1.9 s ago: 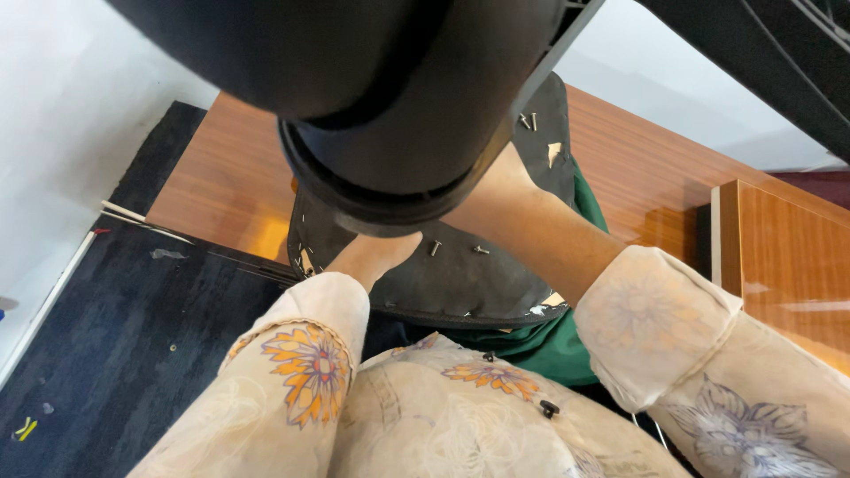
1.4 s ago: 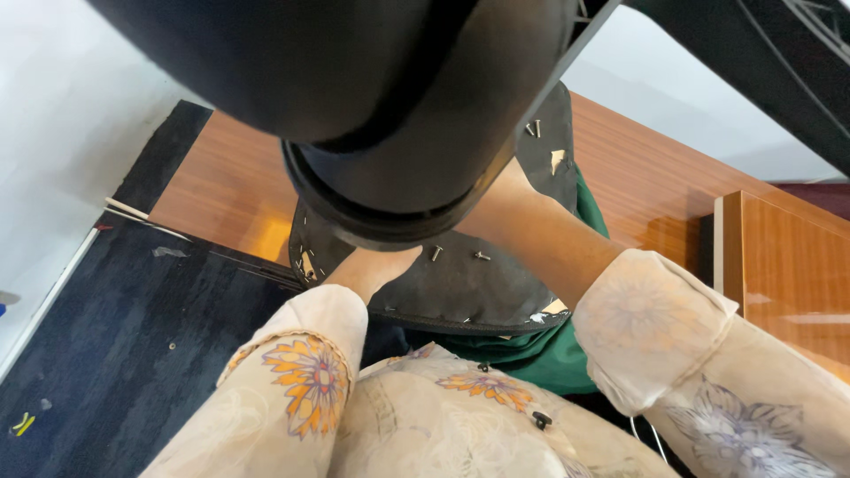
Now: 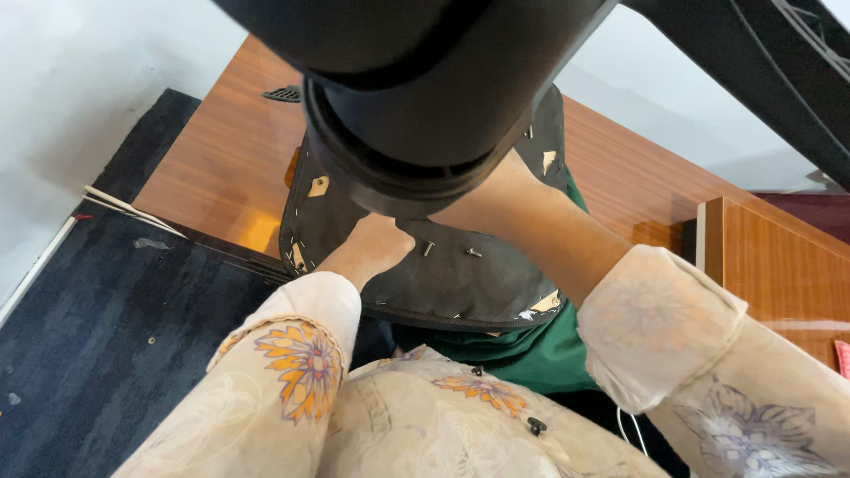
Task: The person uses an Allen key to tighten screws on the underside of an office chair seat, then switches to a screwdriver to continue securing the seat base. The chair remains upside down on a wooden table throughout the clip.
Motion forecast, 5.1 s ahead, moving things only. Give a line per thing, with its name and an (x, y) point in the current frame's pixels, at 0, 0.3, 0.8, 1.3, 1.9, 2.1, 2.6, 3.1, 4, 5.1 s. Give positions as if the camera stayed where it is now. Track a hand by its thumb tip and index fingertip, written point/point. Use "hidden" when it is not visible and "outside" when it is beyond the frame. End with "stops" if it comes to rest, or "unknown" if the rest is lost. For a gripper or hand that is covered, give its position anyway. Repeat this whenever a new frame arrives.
black five-star chair base: (438, 60) (438, 60) (438, 60) (438, 60) (438, 60) (438, 60) (465, 56) (687, 2) outside outside
black-handled screwdriver: hidden hidden hidden hidden (415, 186) (415, 187) (422, 182) (432, 190) (440, 182) (434, 182)
left hand: (401, 239)/(391, 240) (400, 241)/(392, 238) (387, 247)/(383, 254) (381, 257)/(379, 260) (407, 236)/(396, 188) (416, 196)/(407, 185) (415, 195)/(410, 190) (423, 202)/(418, 198) (423, 232)/(417, 198) (403, 250)/(401, 196)
right hand: (421, 175)/(417, 163) (433, 187)/(432, 153) (456, 156)/(458, 139) (455, 175)/(458, 168) (421, 178)/(429, 154) (421, 179)/(427, 126) (607, 56)/(527, 87) outside/(478, 60) (451, 163)/(461, 149) (451, 181)/(448, 154)

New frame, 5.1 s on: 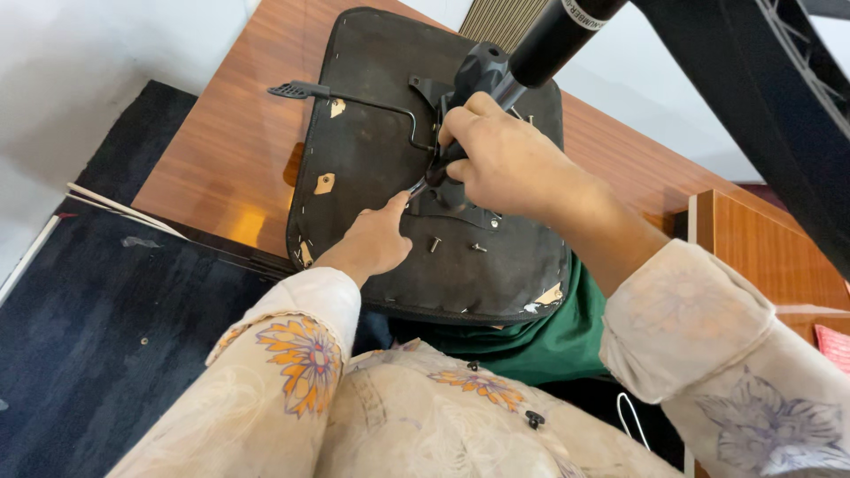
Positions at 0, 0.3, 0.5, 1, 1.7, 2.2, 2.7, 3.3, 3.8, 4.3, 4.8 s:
black-handled screwdriver: (436, 174) (437, 173) (437, 171) (442, 157) (442, 149) (442, 150) (439, 148) (438, 150) (441, 148) (438, 152) (434, 151)
left hand: (403, 242)/(401, 188) (399, 245)/(400, 192) (400, 244)/(401, 192) (454, 178)/(435, 162) (453, 171)/(437, 150) (459, 166)/(445, 154) (451, 167)/(441, 149) (448, 169)/(436, 131) (450, 173)/(439, 140) (445, 174)/(431, 146) (439, 169)/(433, 153)
right hand: (453, 171)/(451, 144) (451, 171)/(450, 146) (441, 169)/(441, 145) (455, 170)/(445, 129) (443, 149)/(452, 133) (438, 153)/(449, 137) (440, 149)/(454, 133) (435, 157)/(423, 141) (448, 159)/(436, 138) (447, 164)/(431, 141) (443, 162)/(428, 144)

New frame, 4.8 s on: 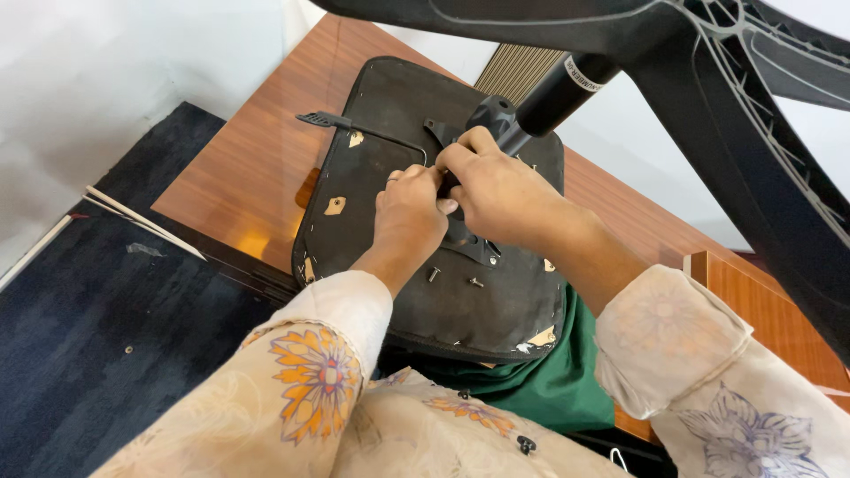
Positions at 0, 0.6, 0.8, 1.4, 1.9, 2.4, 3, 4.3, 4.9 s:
black-handled screwdriver: (446, 183) (445, 181) (451, 177) (447, 184) (446, 195) (445, 190) (444, 189) (449, 182) (467, 187)
right hand: (455, 194)/(442, 177) (454, 192)/(451, 174) (447, 178)/(460, 162) (439, 186)/(452, 170) (453, 212)/(443, 191) (453, 202)/(441, 178) (448, 204)/(447, 178) (449, 197)/(447, 175) (470, 204)/(469, 176)

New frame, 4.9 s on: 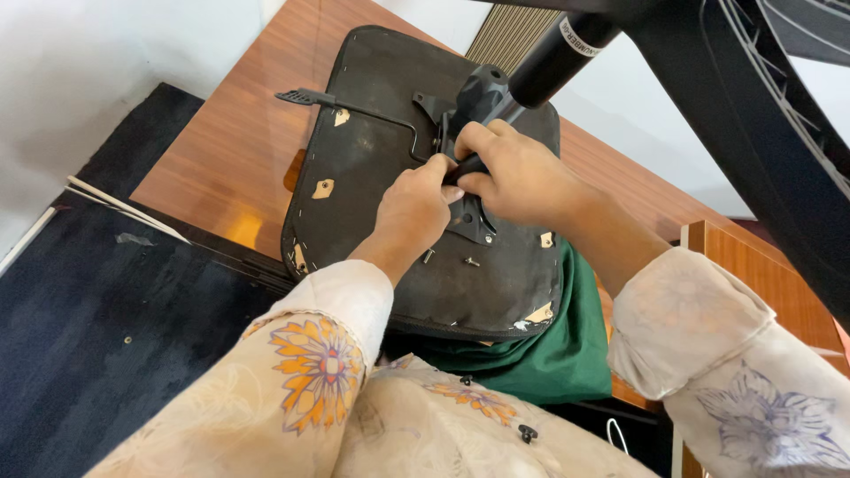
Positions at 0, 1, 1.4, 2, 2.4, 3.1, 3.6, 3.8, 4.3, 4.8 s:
black-handled screwdriver: (464, 169) (448, 171) (443, 166) (442, 168) (440, 172) (446, 165) (442, 161) (443, 158) (439, 161) (447, 160)
left hand: (460, 191)/(451, 172) (455, 192)/(445, 168) (449, 186)/(439, 175) (444, 190)/(435, 162) (450, 188)/(443, 173) (450, 187)/(437, 169) (448, 186)/(435, 165) (447, 189)/(436, 173) (445, 190)/(435, 169) (445, 188)/(439, 162)
right hand: (467, 186)/(466, 157) (453, 191)/(440, 169) (432, 174)/(445, 154) (443, 178)/(434, 157) (434, 167)/(449, 154) (449, 180)/(443, 153) (442, 174)/(441, 149) (437, 169)/(440, 148) (445, 174)/(438, 144) (443, 172)/(457, 151)

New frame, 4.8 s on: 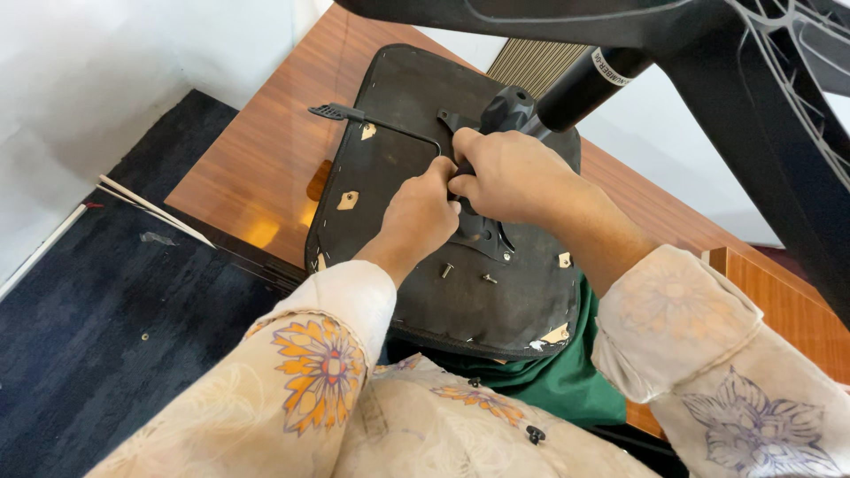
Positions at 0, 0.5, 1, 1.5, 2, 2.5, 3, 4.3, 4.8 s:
black-handled screwdriver: (461, 174) (461, 182) (454, 180) (458, 185) (455, 186) (456, 182) (455, 189) (448, 191) (456, 187)
left hand: (459, 201)/(453, 175) (459, 207)/(453, 183) (466, 203)/(453, 184) (474, 201)/(460, 182) (468, 197)/(459, 178) (466, 197)/(459, 175) (463, 202)/(459, 181) (446, 200)/(445, 198) (461, 203)/(452, 192)
right hand: (457, 185)/(471, 165) (470, 202)/(456, 176) (445, 172)/(474, 167) (452, 175)/(477, 171) (450, 183)/(466, 170) (456, 189)/(457, 172) (457, 199)/(455, 183) (442, 186)/(453, 182) (446, 184)/(457, 174)

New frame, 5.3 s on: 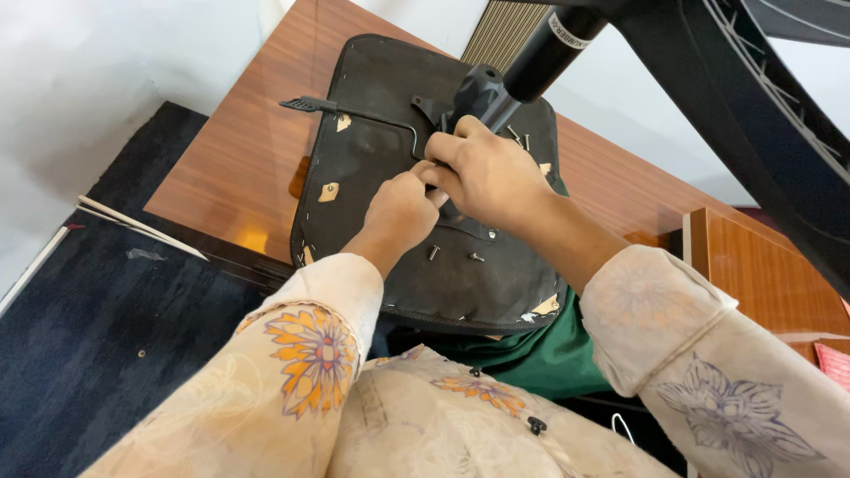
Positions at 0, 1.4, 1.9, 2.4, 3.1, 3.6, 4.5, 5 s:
right hand: (431, 173)/(433, 162) (433, 179)/(447, 163) (432, 175)/(449, 163) (435, 172)/(453, 153) (439, 185)/(435, 157) (443, 183)/(443, 156) (431, 182)/(425, 155) (427, 180)/(434, 157)

